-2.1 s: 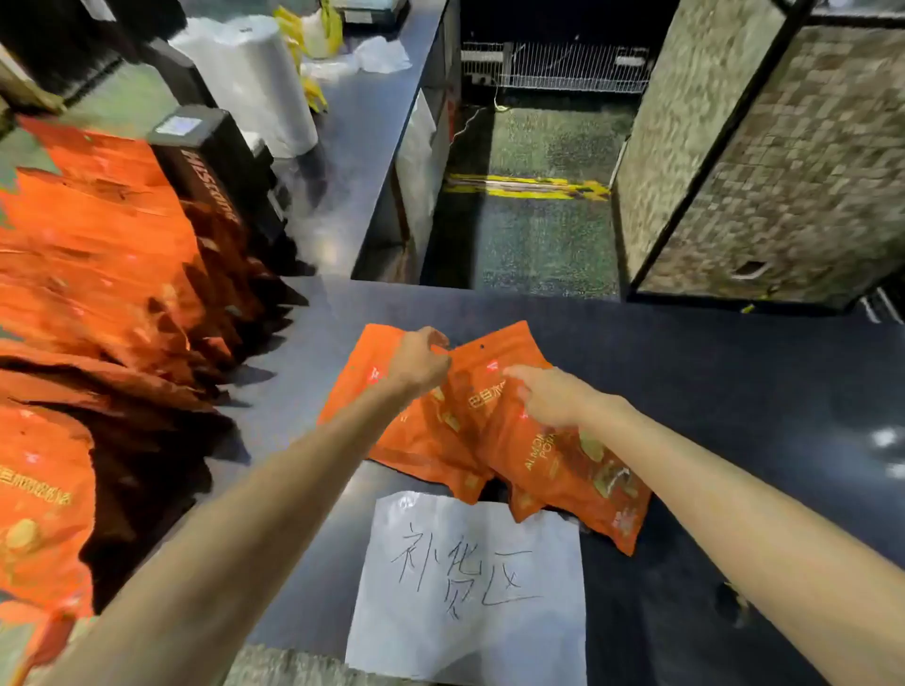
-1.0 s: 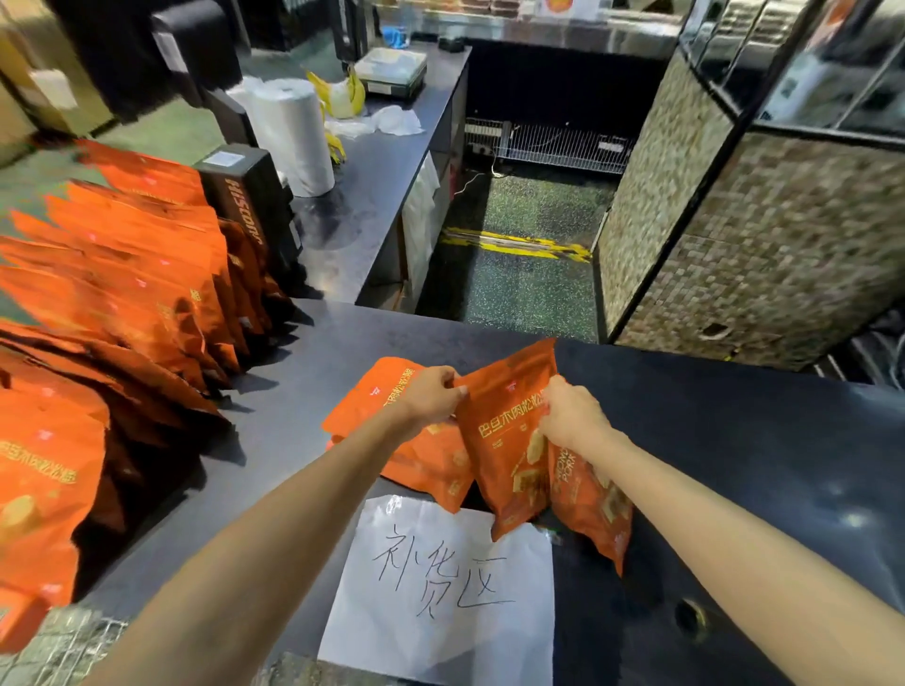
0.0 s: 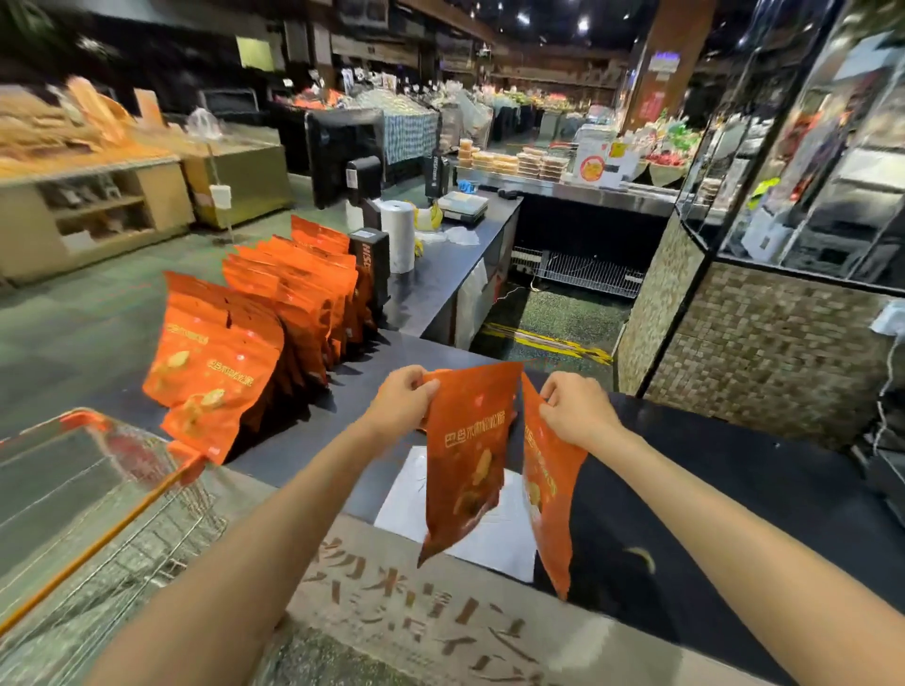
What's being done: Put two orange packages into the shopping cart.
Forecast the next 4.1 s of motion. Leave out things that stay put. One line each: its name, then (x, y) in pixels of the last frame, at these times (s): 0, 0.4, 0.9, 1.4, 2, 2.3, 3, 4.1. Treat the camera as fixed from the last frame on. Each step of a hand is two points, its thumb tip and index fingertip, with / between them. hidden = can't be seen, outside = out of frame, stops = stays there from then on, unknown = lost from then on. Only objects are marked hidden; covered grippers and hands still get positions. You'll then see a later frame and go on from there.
orange snack bag: (467, 453) (302, 476) outside outside outside outside outside outside
orange snack bag: (549, 478) (393, 491) outside outside outside outside outside outside
left hand: (434, 379)/(431, 393) (266, 397)/(271, 409) outside outside outside outside outside outside
right hand: (541, 400)/(541, 405) (403, 404)/(397, 403) (20, 468)/(14, 465) outside outside outside outside outside

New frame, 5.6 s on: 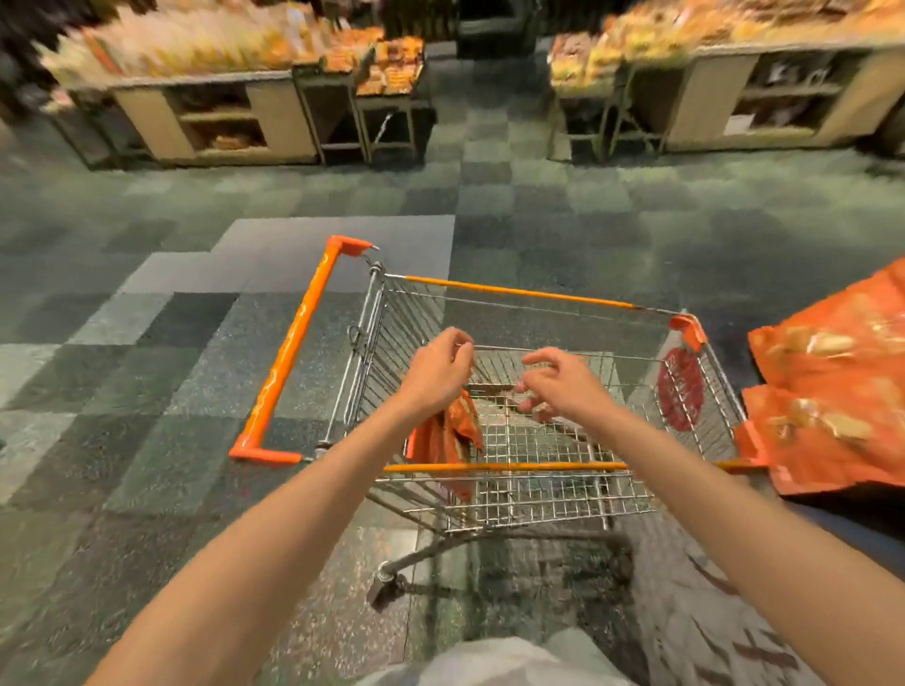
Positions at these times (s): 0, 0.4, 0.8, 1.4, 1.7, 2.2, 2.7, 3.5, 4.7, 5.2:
orange snack bag: hidden outside outside outside outside outside outside outside outside (757, 374)
orange snack bag: hidden outside outside outside outside outside outside outside outside (890, 436)
left hand: (470, 342)/(476, 346) (657, 379)/(658, 379) outside outside outside outside outside outside outside (757, 332)/(751, 343)
right hand: (522, 379)/(519, 364) (740, 441)/(731, 419) outside outside outside outside outside outside outside outside

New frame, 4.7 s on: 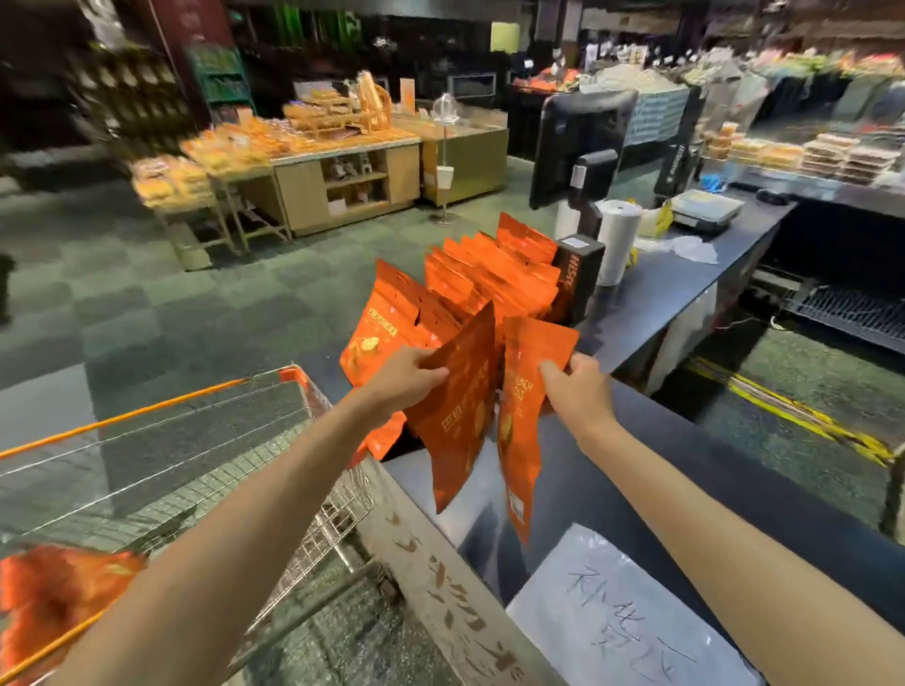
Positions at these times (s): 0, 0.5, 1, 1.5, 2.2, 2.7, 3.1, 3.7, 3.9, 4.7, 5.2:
orange snack bag: (460, 403) (183, 417) (23, 454) (87, 492) (131, 549) (114, 602) (109, 606) (107, 606) (100, 599) (86, 617) (86, 617)
orange snack bag: (523, 417) (265, 414) (104, 430) (133, 455) (179, 526) (152, 518) (127, 534) (101, 555) (95, 553) (122, 564) (122, 564)
left hand: (444, 369)/(449, 378) (157, 388)/(166, 396) outside/(4, 423) (62, 481)/(69, 482) (109, 556)/(119, 552) (84, 629)/(99, 623) (80, 637)/(97, 630) (78, 633)/(92, 628) (70, 632)/(67, 633) outside (4, 470)/(9, 454)
right hand: (540, 360)/(541, 386) (268, 342)/(283, 376) (104, 362)/(112, 382) (131, 438)/(138, 448) (160, 512)/(171, 518) (135, 509)/(158, 521) (108, 548)/(128, 552) (83, 578)/(86, 568) (94, 558)/(82, 553) (34, 502)/(20, 500) (90, 454)/(87, 443)

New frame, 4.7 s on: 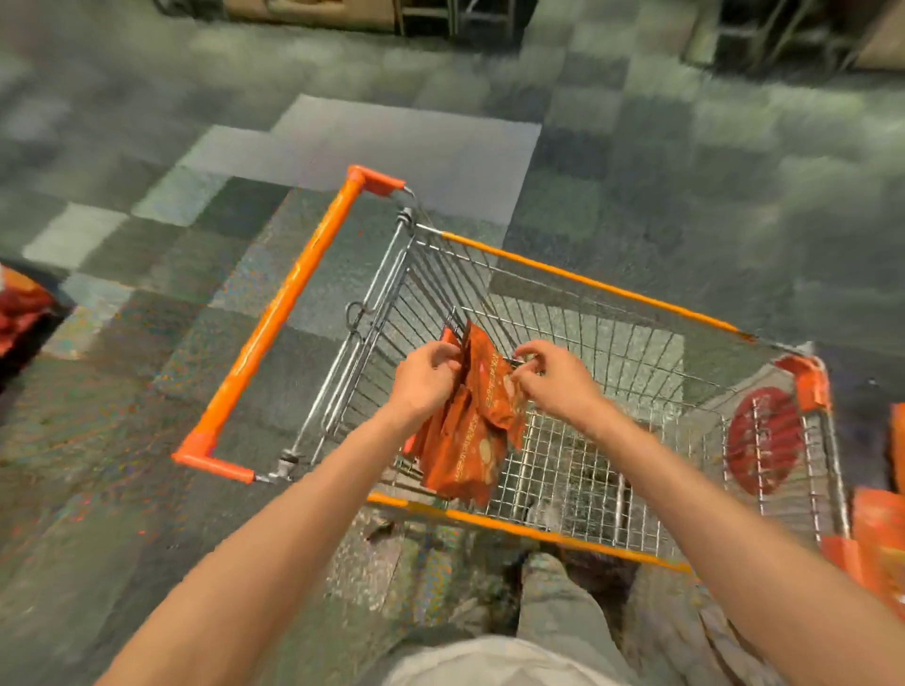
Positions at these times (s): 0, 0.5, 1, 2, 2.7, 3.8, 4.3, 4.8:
left hand: (451, 364)/(462, 353) (544, 365)/(556, 346) outside outside outside outside outside outside
right hand: (520, 370)/(510, 352) (631, 432)/(628, 398) outside outside outside outside outside outside

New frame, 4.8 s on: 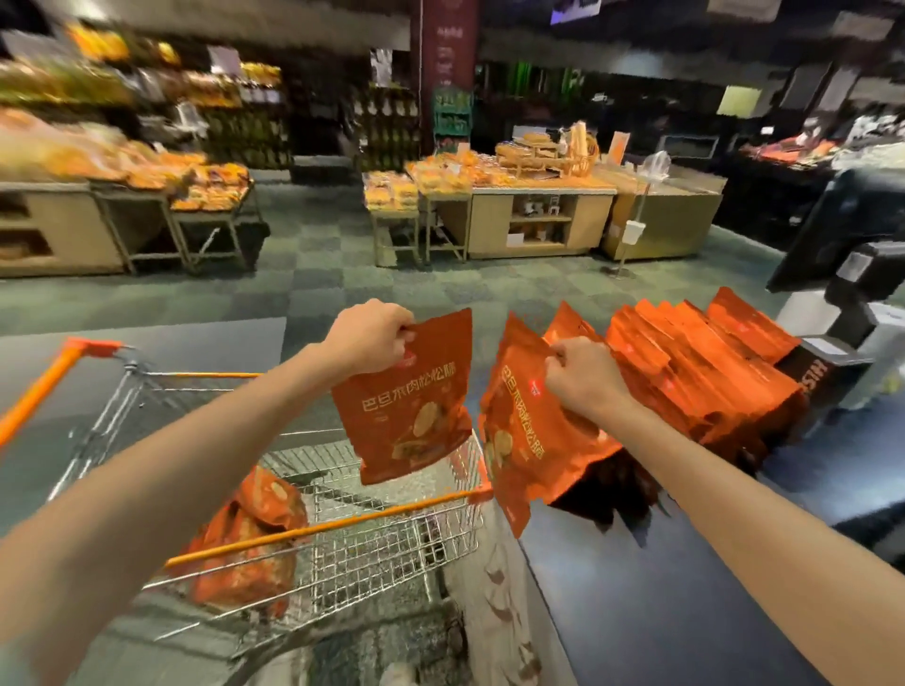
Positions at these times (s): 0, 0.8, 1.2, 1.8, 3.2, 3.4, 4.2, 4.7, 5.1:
orange snack bag: (410, 400) (270, 421) (290, 456) (284, 547) (264, 574) (274, 569) stops
orange snack bag: (530, 421) (347, 383) (337, 414) (330, 485) (267, 463) (277, 481) stops
left hand: (413, 328)/(410, 334) (256, 354)/(258, 362) (274, 405)/(275, 410) (257, 500)/(261, 505) (223, 509)/(230, 511) (223, 479)/(229, 483) (335, 429)/(342, 422) (488, 401)/(496, 397) (547, 359)/(556, 357)
right hand: (554, 361)/(555, 379) (353, 339)/(359, 350) (343, 382)/(342, 389) (336, 461)/(337, 468) (271, 461)/(274, 461) (283, 440)/(285, 439) (403, 418)/(397, 411) (565, 417)/(559, 411) (607, 395)/(607, 390)

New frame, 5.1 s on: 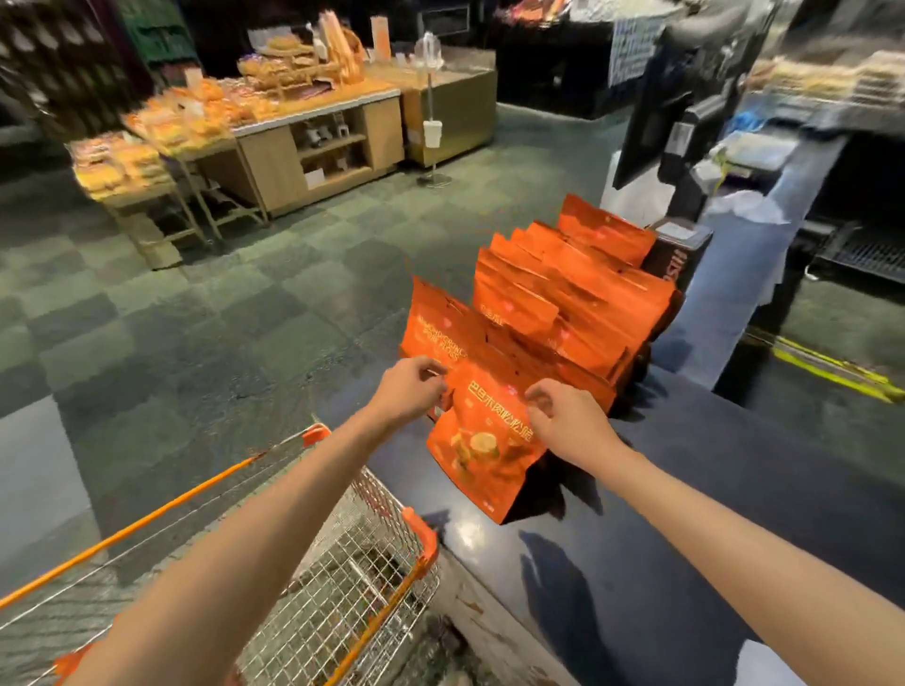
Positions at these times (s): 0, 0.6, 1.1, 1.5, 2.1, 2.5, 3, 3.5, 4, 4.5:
orange snack bag: (436, 339) (438, 350) (441, 368) (433, 375) (382, 401) (319, 526) (201, 621) (106, 644) (185, 659) outside
orange snack bag: (488, 436) (489, 441) (472, 482) (471, 482) (480, 469) (447, 580) (385, 587) (231, 584) (276, 574) (279, 656)
left hand: (440, 387)/(449, 378) (443, 321)/(457, 302) (436, 332)/(445, 331) (419, 337)/(431, 337) (371, 367)/(382, 362) (285, 499)/(296, 486) (63, 669)/(97, 637) outside (93, 647)/(102, 640) outside
right hand: (530, 407)/(524, 396) (512, 370)/(513, 359) (499, 414)/(508, 409) (495, 412)/(496, 412) (463, 420)/(472, 424) (453, 518)/(462, 537) (338, 578)/(346, 583) (138, 557)/(151, 561) (199, 550)/(206, 553) (213, 623)/(219, 624)

